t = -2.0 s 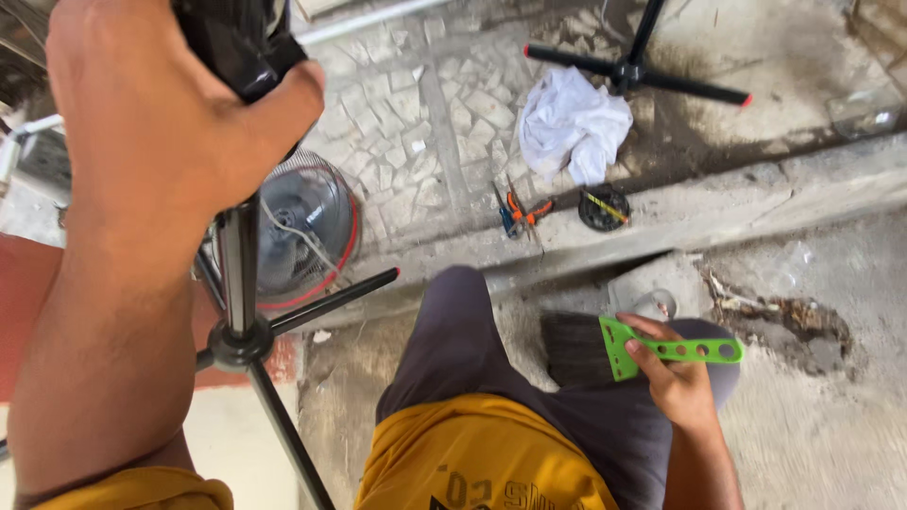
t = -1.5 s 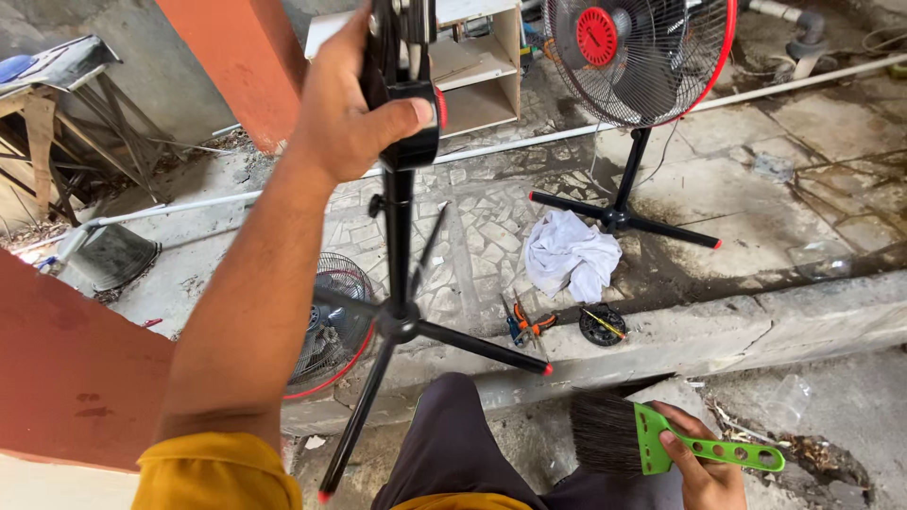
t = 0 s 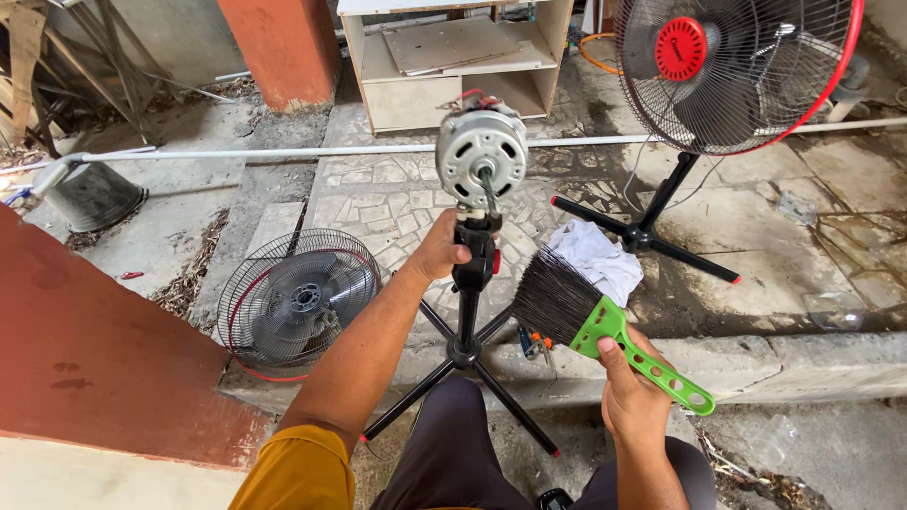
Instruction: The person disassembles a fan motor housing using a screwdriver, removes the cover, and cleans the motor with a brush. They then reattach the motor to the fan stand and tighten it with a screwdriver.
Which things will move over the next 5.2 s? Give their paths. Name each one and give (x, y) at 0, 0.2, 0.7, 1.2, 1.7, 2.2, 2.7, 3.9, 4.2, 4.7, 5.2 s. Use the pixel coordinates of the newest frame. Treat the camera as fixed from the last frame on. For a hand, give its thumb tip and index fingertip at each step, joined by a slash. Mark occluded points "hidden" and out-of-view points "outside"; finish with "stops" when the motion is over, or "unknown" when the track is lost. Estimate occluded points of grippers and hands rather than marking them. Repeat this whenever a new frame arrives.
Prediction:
black fan stand with exposed silver motor: (475, 258) (479, 267) (493, 259) (488, 265) (458, 255) (432, 254) (434, 267) (446, 257) (451, 245) stops
green-handled brush with black bristles: (602, 329) (600, 333) (512, 383) (664, 309) (585, 308) (594, 241) (577, 183) (561, 253) (514, 314) (518, 319) (502, 366)
left hand: (460, 256)/(493, 229) (471, 268)/(496, 239) (485, 275)/(505, 238) (477, 273)/(496, 207) (442, 249)/(465, 226) (404, 259)/(444, 219) (388, 264)/(434, 230) (408, 245)/(439, 201) (421, 222)/(450, 185) (462, 221)/(477, 194) (460, 200)/(468, 187)
right hand: (608, 343)/(613, 318) (608, 346)/(614, 320) (518, 390)/(516, 369) (661, 316)/(676, 301) (588, 314)/(590, 270) (575, 244)/(573, 224) (568, 204)/(568, 188) (546, 242)/(555, 199) (509, 291)/(506, 249) (491, 329)/(495, 285) (495, 371)/(493, 332)

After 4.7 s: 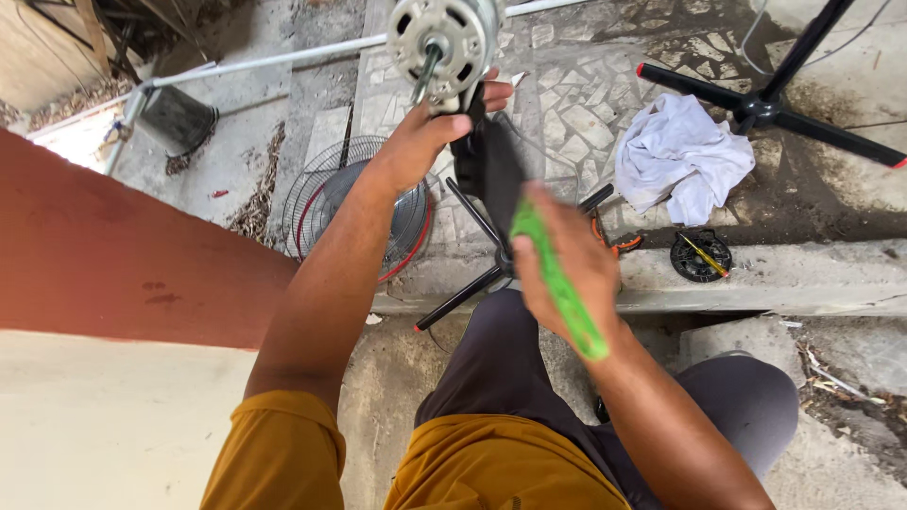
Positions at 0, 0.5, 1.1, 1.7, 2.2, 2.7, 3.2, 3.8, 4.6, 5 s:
black fan stand with exposed silver motor: (471, 149) (470, 155) (478, 152) (470, 137) (485, 142) (479, 140) (482, 140) (479, 151) (425, 149) (427, 147)
green-handled brush with black bristles: (536, 241) (515, 285) (587, 279) (700, 263) (673, 226) stops
screwdriver with blue-black handle: (585, 238) (585, 238) (585, 238) (585, 238) (585, 238) hidden hidden (636, 264) (605, 248) (713, 169)
grey power cord: hidden (567, 198) (567, 198) (567, 198) (567, 198) (567, 198) (567, 198) (567, 198) (571, 201) (672, 136)
left hand: (468, 123)/(490, 84) (467, 95)/(477, 76) (457, 110)/(487, 73) (425, 101)/(461, 85) (434, 124)/(465, 102) (429, 135)/(460, 116) (435, 135)/(465, 109) (442, 135)/(470, 104) (351, 136)/(386, 108) (367, 128)/(406, 103)
right hand: (510, 253)/(510, 200) (525, 293)/(521, 252) (581, 293)/(589, 253) (705, 265)/(707, 265) (630, 243)/(634, 244) (604, 247)/(611, 248) (588, 247)/(612, 246) (643, 283)/(639, 283) (602, 237)/(605, 247) (703, 166)/(686, 177)

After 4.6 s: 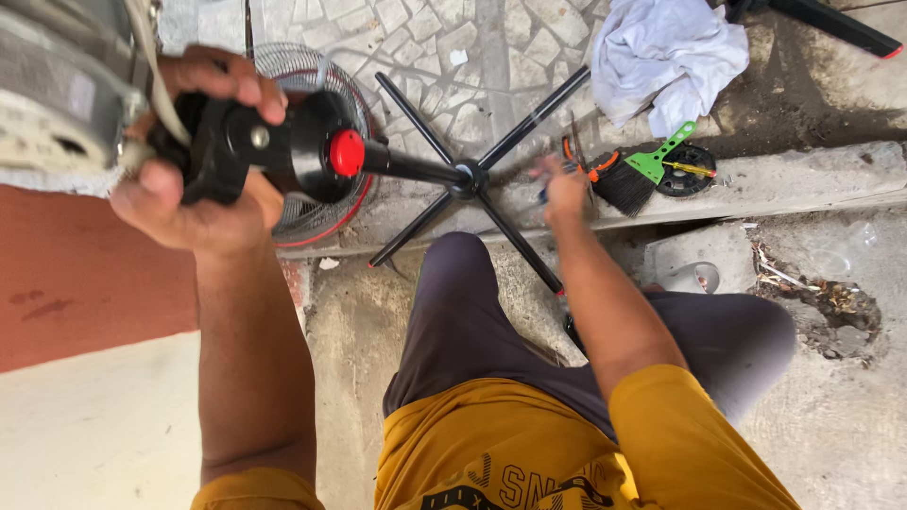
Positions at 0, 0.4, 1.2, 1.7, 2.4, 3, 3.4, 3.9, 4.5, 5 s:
black fan stand with exposed silver motor: (305, 147) (306, 157) (336, 165) (368, 162) (384, 159) (383, 177) (382, 173) (383, 180) (394, 173) (401, 176)
screwdriver with blue-black handle: (558, 177) (711, 106) (809, 244) (865, 322) (534, 229) (533, 222) (529, 220) (528, 220) (540, 206) (551, 194)
grey power cord: (517, 125) (659, 61) (723, 122) (583, 181) (583, 234) stops
left hand: (152, 163)/(211, 80) (175, 155)/(243, 76) (282, 123)/(314, 45) (309, 134)/(342, 36) (311, 130)/(374, 34) (333, 147)/(393, 59) (330, 143)/(392, 57) (342, 155)/(402, 65) (350, 154)/(400, 59) (370, 176)/(396, 51)
right hand: (552, 158)/(556, 168) (684, 84)/(662, 100) (820, 244)/(815, 245) (823, 320)/(833, 312) (539, 227)/(549, 210) (548, 210)/(562, 225) (555, 187)/(544, 224) (550, 185)/(545, 232) (547, 202)/(589, 188) (556, 190)/(586, 179)

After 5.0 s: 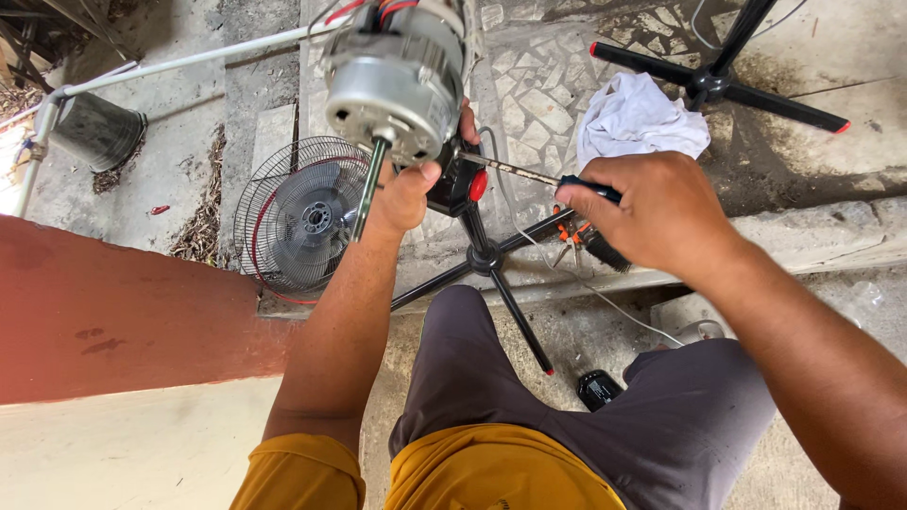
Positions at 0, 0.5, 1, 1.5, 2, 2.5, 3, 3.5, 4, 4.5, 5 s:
black fan stand with exposed silver motor: (453, 178) (451, 178) (448, 175) (445, 173) (450, 170) (452, 193) (462, 200) (467, 160) (474, 173) (468, 169) (445, 165)
screwdriver with blue-black handle: (553, 181) (543, 193) (543, 188) (534, 186) (542, 185) (554, 216) (556, 225) (569, 206) (581, 182) (566, 172) (535, 166)
left hand: (437, 169)/(459, 104) (442, 175)/(456, 101) (413, 185)/(445, 96) (420, 142)/(453, 93) (439, 143)/(464, 98) (453, 222)/(459, 120) (474, 228)/(476, 188) (485, 171)/(483, 149) (494, 144)/(490, 120) (478, 154)/(471, 122) (426, 156)/(446, 90)
right hand: (560, 202)/(582, 200) (550, 212)/(566, 226) (552, 204)/(568, 214) (553, 209)/(569, 206) (556, 204)/(559, 218) (562, 233)/(573, 231) (574, 248)/(587, 234) (571, 219)/(586, 205) (601, 192)/(596, 215) (574, 189)/(596, 176) (557, 193)/(567, 153)

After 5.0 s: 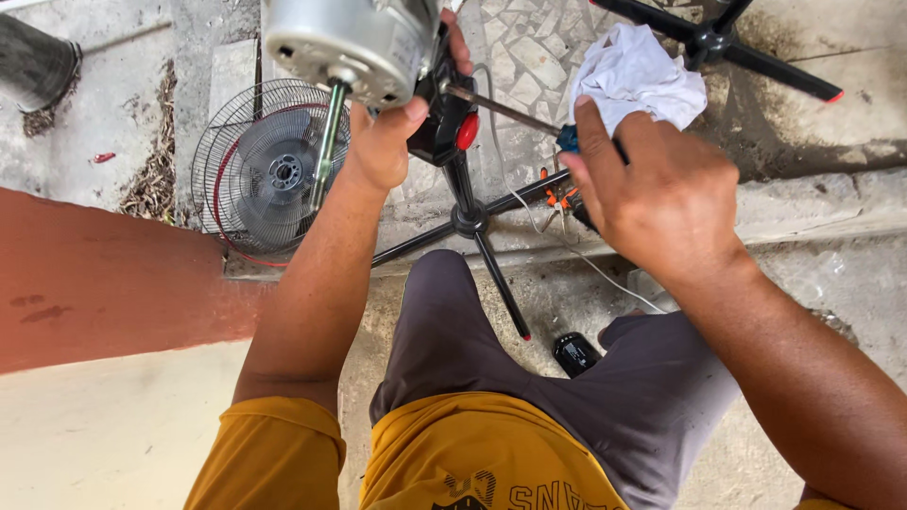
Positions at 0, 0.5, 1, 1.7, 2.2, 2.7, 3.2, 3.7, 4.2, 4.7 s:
black fan stand with exposed silver motor: (444, 122) (467, 126) (482, 125) (567, 69) (571, 71) (566, 77) (542, 79) (501, 99) (488, 102) (495, 86)
screwdriver with blue-black handle: (550, 130) (583, 139) (602, 139) (739, 115) (789, 128) (780, 128) (690, 125) (638, 113) (620, 107) (654, 195)
left hand: (425, 110)/(448, 23) (452, 130)/(471, 50) (508, 127)/(506, 97) (566, 112)/(488, 50) (558, 123)/(502, 52) (561, 123)/(484, 54) (533, 121)/(478, 52) (527, 99)/(483, 43) (476, 95)/(478, 70) (475, 56)/outside
right hand: (572, 164)/(590, 117) (595, 175)/(617, 139) (625, 166)/(634, 132) (740, 124)/(739, 111) (781, 118)/(768, 131) (768, 111)/(756, 126) (665, 137)/(697, 129) (621, 129)/(678, 131) (612, 124)/(672, 138) (656, 205)/(655, 229)

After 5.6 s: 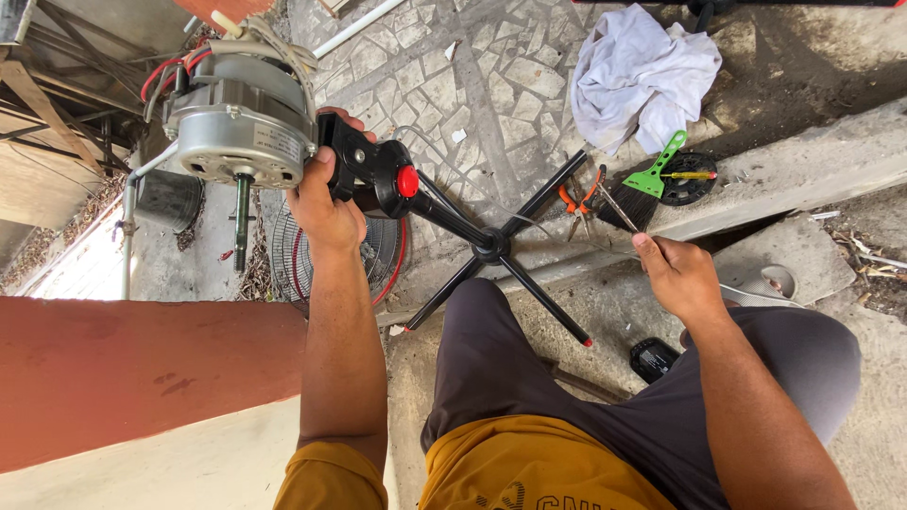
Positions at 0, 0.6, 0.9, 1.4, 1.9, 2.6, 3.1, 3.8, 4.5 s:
screwdriver with blue-black handle: (633, 229) (626, 232) (621, 233) (625, 235) (624, 239) (618, 243) (634, 219) (624, 198) (590, 211)
left hand: (326, 156)/(331, 117) (352, 235)/(349, 150) (341, 210)/(340, 155) (334, 215)/(271, 132) (340, 206)/(257, 189) (348, 195)/(310, 208) (361, 243)/(352, 240) (515, 304)/(515, 292) (534, 287)/(538, 282)
right hand: (636, 237)/(647, 269) (628, 241)/(640, 268) (625, 244)/(638, 270) (627, 245)/(644, 274) (625, 248)/(642, 278) (619, 250)/(636, 282) (630, 242)/(640, 231) (627, 213)/(633, 190) (628, 225)/(638, 233)

